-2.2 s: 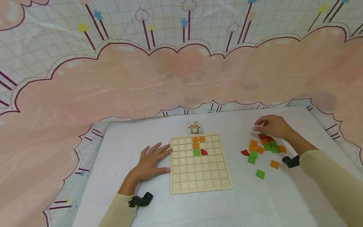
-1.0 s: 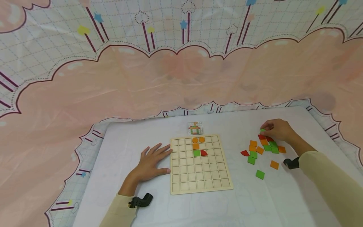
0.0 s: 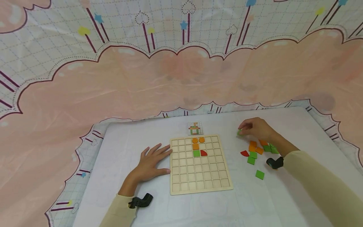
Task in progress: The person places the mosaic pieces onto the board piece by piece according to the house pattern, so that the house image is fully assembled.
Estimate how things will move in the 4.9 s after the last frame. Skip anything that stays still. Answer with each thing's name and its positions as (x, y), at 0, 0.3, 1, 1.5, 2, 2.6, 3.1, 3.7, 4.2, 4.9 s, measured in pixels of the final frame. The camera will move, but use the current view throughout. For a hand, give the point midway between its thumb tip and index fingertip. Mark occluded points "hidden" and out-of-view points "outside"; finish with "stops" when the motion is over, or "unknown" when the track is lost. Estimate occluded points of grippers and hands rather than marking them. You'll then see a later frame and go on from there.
green square tile: (239, 133) (230, 136) (209, 142) (196, 147) (189, 152) stops
right hand: (235, 132) (226, 135) (205, 140) (193, 146) (185, 150) (184, 152) (184, 153) (184, 153) (190, 149) (215, 148)

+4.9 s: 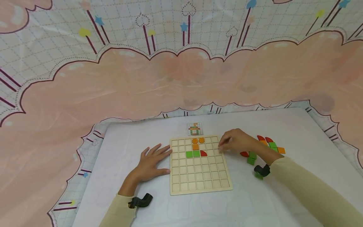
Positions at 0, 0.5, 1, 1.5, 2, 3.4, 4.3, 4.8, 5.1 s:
red quarter-circle tile: (244, 154) (244, 154) (244, 154) (244, 154) (234, 149) (182, 153) stops
right hand: (215, 149) (236, 149) (240, 154) (240, 155) (228, 151) (179, 151) (178, 154) (179, 154) (181, 154)

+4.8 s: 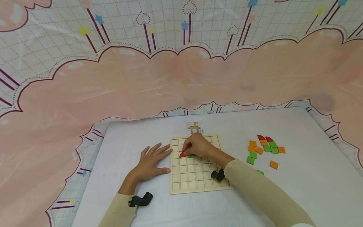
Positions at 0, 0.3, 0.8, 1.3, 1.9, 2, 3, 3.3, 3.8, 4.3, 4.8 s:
red quarter-circle tile: (261, 137) (261, 137) (261, 137) (261, 137) (261, 137) (261, 137) (260, 137) (259, 137) (243, 142) (225, 152) (214, 158)
right hand: (179, 154) (181, 153) (195, 148) (216, 144) (248, 136) (252, 136) (254, 138) (252, 138) (237, 142) (220, 151) (209, 157)

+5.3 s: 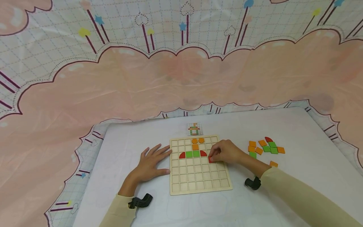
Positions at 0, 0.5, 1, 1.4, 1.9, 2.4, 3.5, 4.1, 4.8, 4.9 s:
orange square tile: (252, 144) (252, 144) (252, 144) (252, 144) (252, 144) (252, 144) (251, 143) (230, 145) (208, 157) (206, 158)
right hand: (206, 159) (207, 160) (208, 161) (215, 159) (235, 146) (249, 140) (247, 142) (227, 144) (203, 156) (202, 157)

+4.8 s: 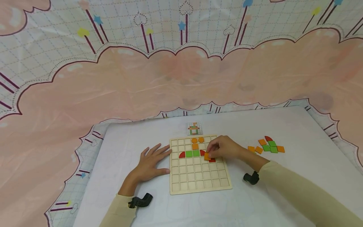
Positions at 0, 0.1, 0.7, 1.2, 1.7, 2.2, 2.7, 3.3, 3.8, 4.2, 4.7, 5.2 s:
orange square tile: (263, 142) (263, 142) (263, 142) (263, 142) (263, 142) (263, 142) (263, 142) (263, 142) (263, 141) (258, 141) (236, 141) (213, 152)
right hand: (203, 155) (202, 156) (200, 159) (201, 159) (203, 159) (217, 155) (241, 144) (255, 142) (256, 143) (252, 142) (232, 141) (208, 150)

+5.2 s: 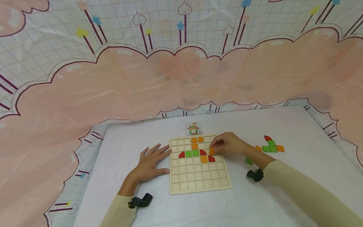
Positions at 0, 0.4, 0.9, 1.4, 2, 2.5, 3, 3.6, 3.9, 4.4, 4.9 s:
orange square tile: (212, 151) (199, 158) stops
orange square tile: (251, 148) (251, 148) (251, 148) (251, 148) (251, 148) (251, 148) (251, 148) (250, 149) (244, 148) (219, 149) (203, 150)
right hand: (208, 149) (195, 157) (192, 159) (194, 160) (205, 158) (228, 147) (243, 146) (244, 149) (238, 148) (214, 147) (199, 150)

